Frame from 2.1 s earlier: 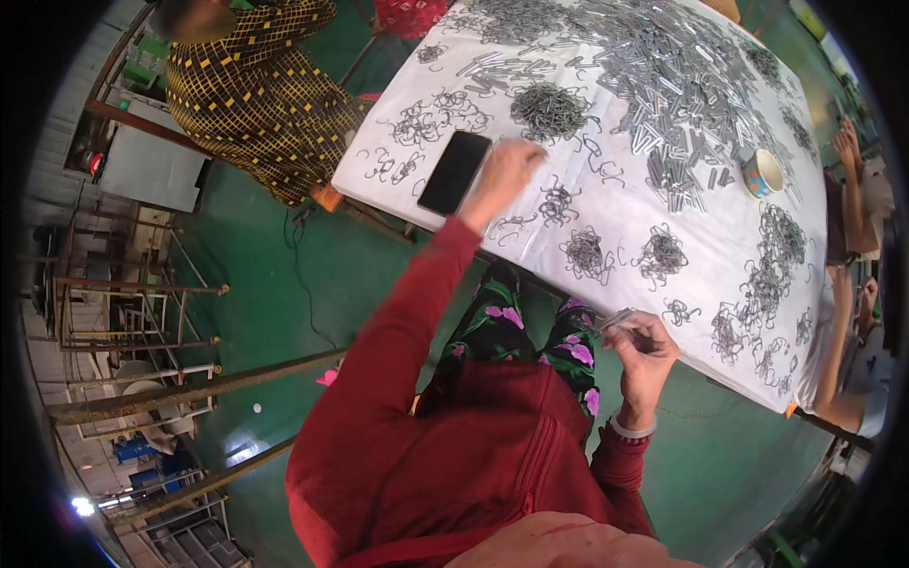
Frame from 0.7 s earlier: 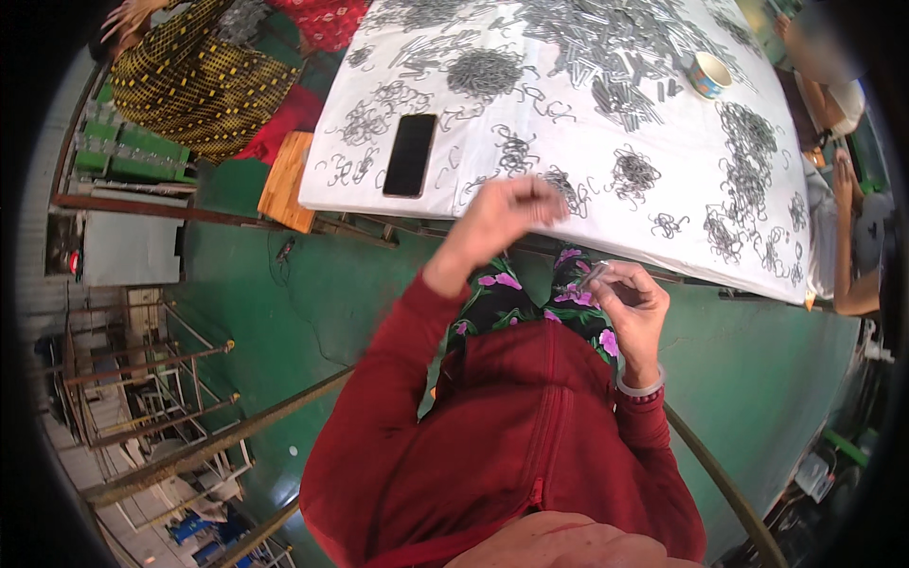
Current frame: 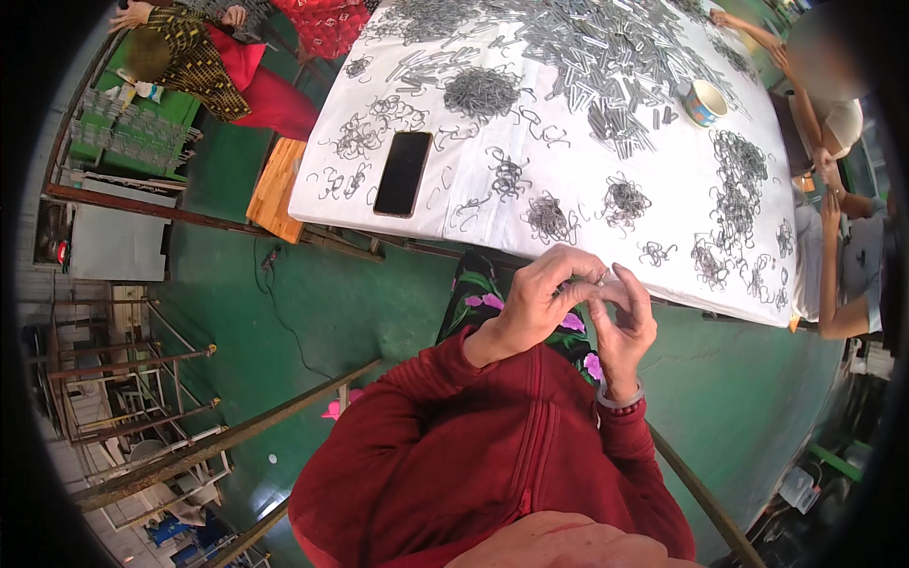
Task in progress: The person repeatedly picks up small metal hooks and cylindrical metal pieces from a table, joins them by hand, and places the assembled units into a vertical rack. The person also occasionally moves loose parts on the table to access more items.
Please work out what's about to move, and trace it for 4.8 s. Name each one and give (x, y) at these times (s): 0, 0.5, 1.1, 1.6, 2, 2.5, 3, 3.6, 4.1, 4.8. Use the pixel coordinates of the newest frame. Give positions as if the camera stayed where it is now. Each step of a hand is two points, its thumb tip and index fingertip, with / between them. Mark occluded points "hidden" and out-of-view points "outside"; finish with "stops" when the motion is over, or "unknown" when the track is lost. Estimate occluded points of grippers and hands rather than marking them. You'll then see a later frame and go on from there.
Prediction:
chain of metal clips and hooks: (602, 285) (593, 313) (590, 285) (593, 270) (599, 275) (579, 280) (582, 280) (587, 285) (596, 270) (605, 253)
left hand: (595, 292)/(590, 277) (589, 313)/(584, 306) (583, 298)/(578, 287) (542, 236)/(540, 214) (496, 159)/(491, 153) (539, 227)/(543, 223) (573, 273)/(576, 267) (578, 286)/(576, 283) (587, 273)/(587, 267) (588, 276)/(584, 268)
right hand: (589, 300)/(615, 267) (612, 145)/(609, 136) (603, 252)/(602, 218) (603, 274)/(615, 253) (607, 283)/(616, 261) (589, 288)/(603, 255) (576, 290)/(603, 253) (630, 142)/(639, 134) (637, 174)/(636, 159) (610, 259)/(622, 246)

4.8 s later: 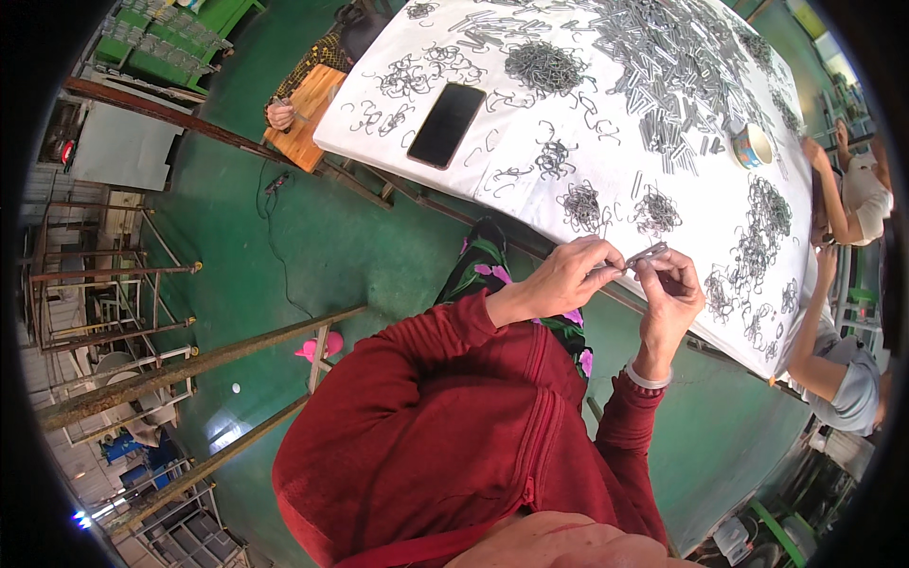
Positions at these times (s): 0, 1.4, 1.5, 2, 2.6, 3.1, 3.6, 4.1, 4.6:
chain of metal clips and hooks: (639, 258) (651, 267) (652, 269) (632, 243) (619, 267) (635, 253) (635, 269) (634, 266) (606, 276)
left hand: (617, 276)/(616, 267) (638, 273)/(644, 260) (640, 273)/(645, 260) (627, 249)/(626, 235) (608, 268)/(609, 264) (613, 269)/(612, 258) (541, 149)/(537, 144) (564, 124)/(559, 122) (510, 76)/(508, 73)
right hand: (642, 265)/(656, 257) (642, 279)/(662, 263) (642, 278)/(664, 263) (660, 235)/(672, 215) (642, 180)/(642, 161) (642, 258)/(658, 238) (639, 278)/(658, 259) (635, 279)/(652, 257) (607, 283)/(619, 267)

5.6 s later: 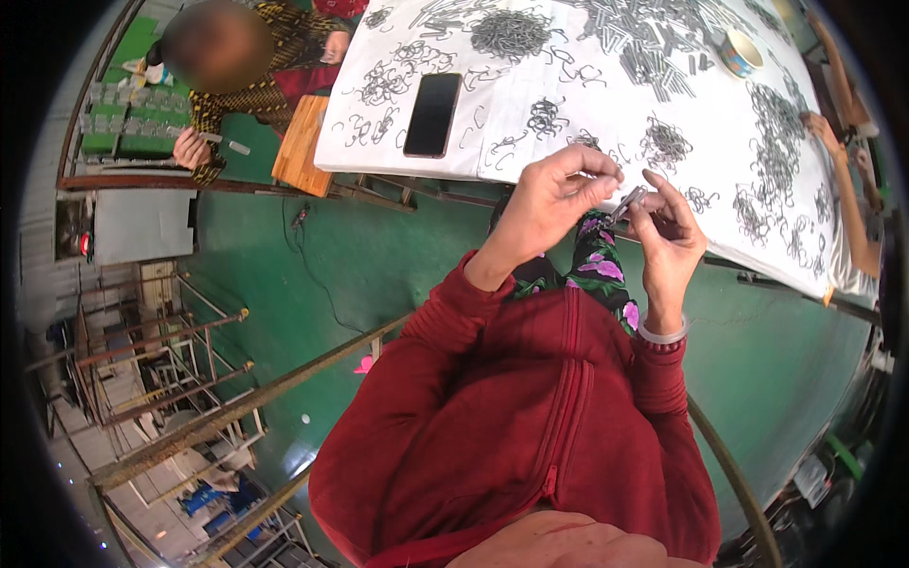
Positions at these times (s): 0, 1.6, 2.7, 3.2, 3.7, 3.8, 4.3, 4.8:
left hand: (607, 179)/(612, 169) (680, 249)/(683, 249) (691, 266)/(699, 266) (556, 273)/(557, 264) (508, 68)/(503, 69) (519, 60)/(512, 61) (507, 72)/(499, 68) (536, 24)/(535, 24)

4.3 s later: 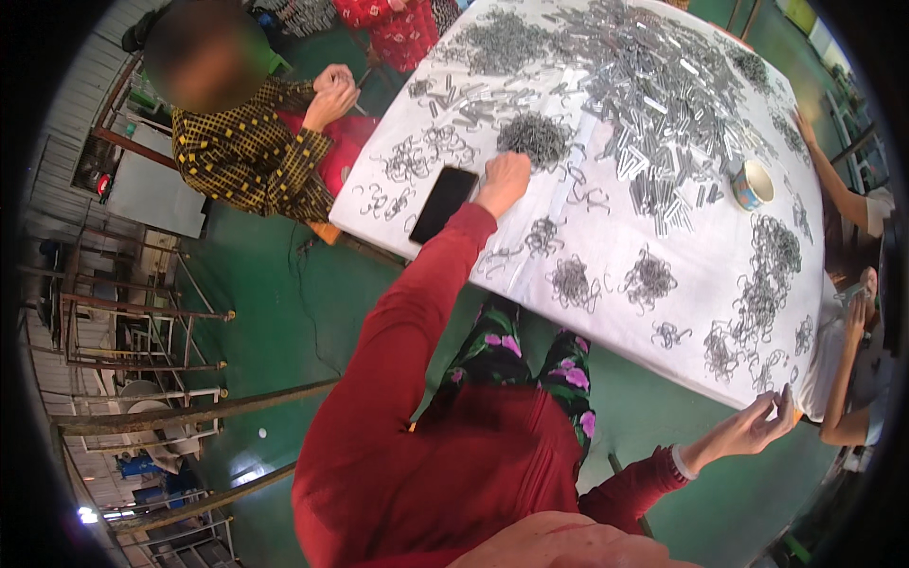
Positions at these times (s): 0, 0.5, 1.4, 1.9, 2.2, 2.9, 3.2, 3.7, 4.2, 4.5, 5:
chain of metal clips and hooks: hidden hidden hidden hidden (681, 215) (621, 271) (621, 289) (613, 297) (615, 297) (654, 304) (671, 327)
left hand: (527, 177)/(521, 171) (566, 134)/(566, 134) (563, 140)/(558, 139) (578, 146)/(579, 144) (571, 123)/(571, 117) (601, 271)/(605, 267) (619, 280)/(618, 271) (603, 297)/(606, 295) (609, 303)/(612, 299) (632, 317)/(632, 307) (569, 161)/(568, 158)
right hand: (776, 401)/(790, 394) (775, 386)/(789, 377) (760, 407)/(768, 395) (742, 367)/(749, 355) (683, 224)/(690, 220) (626, 272)/(632, 259) (616, 296)/(630, 276) (676, 237)/(679, 228) (663, 266)/(663, 245) (656, 310)/(671, 292) (669, 334)/(688, 319)

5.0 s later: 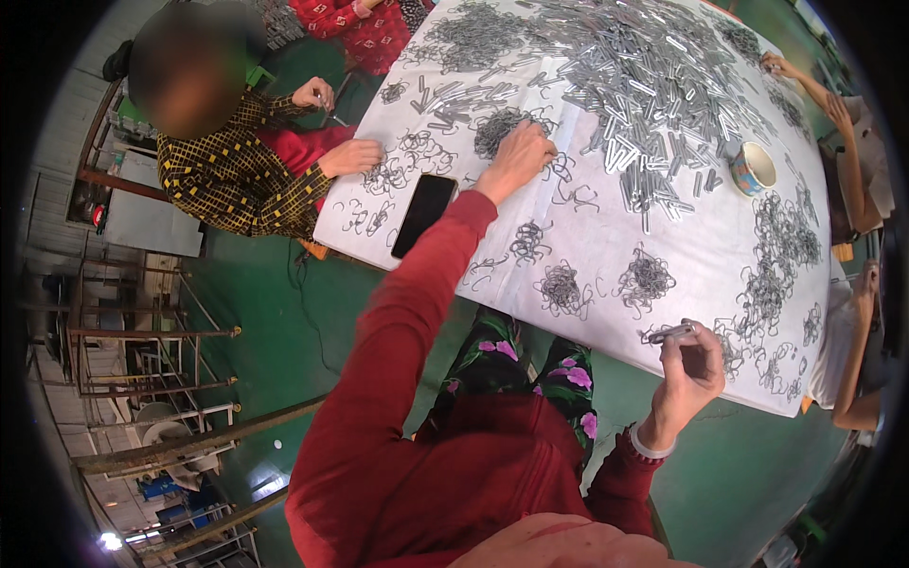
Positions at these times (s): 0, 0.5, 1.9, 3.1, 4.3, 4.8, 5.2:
chain of metal clips and hooks: (666, 334) (647, 362) (582, 389) (600, 368) (585, 399) (584, 389) (587, 388)
left hand: (551, 156)/(550, 153) (530, 154)/(530, 152) (575, 391)/(576, 386) (550, 203)/(533, 148) (525, 142)/(523, 111) (558, 191)/(550, 188) (554, 185)/(554, 176)
right hand: (664, 342)/(684, 325) (649, 369)/(668, 349) (652, 212)/(658, 205) (602, 376)/(615, 367) (587, 407)/(594, 399) (586, 397)/(593, 388) (583, 399)/(591, 391)

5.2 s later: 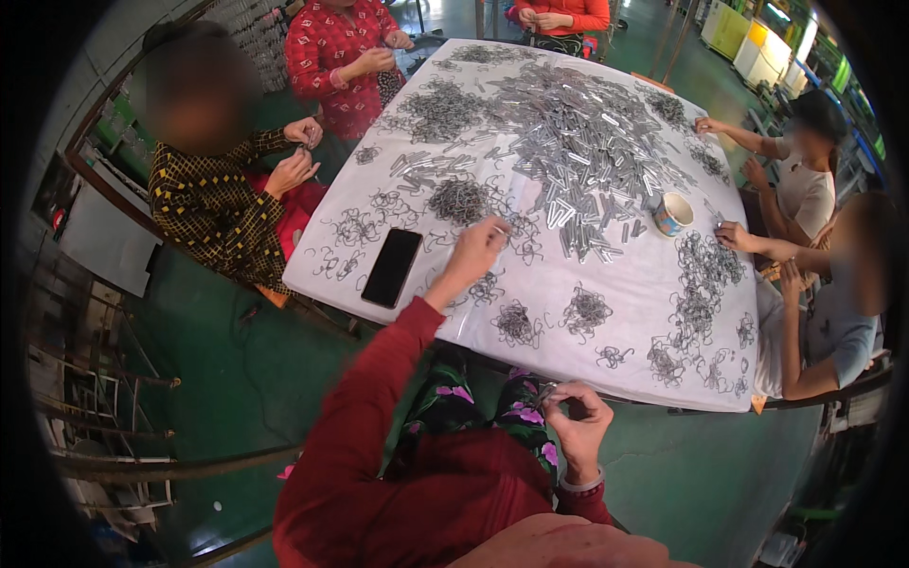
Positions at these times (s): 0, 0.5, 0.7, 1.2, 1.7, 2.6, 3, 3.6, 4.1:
chain of metal clips and hooks: (548, 393) (547, 390) (552, 384) (539, 376) (533, 387) (552, 366) (550, 371) (550, 389) (543, 383)
left hand: (502, 238)/(502, 232) (538, 383)/(542, 380) (544, 383)/(544, 377) (533, 380)/(532, 376) (529, 389)/(530, 383) (536, 390)/(535, 378) (492, 294)/(496, 285) (453, 225)/(457, 218) (528, 356)/(534, 351)
right hand: (546, 405)/(553, 394) (550, 397)/(559, 383) (548, 395)/(564, 374) (609, 295)/(609, 285) (614, 271)/(615, 264) (553, 367)/(563, 356) (546, 381)/(558, 373) (546, 399)/(557, 390) (542, 391)/(547, 385)

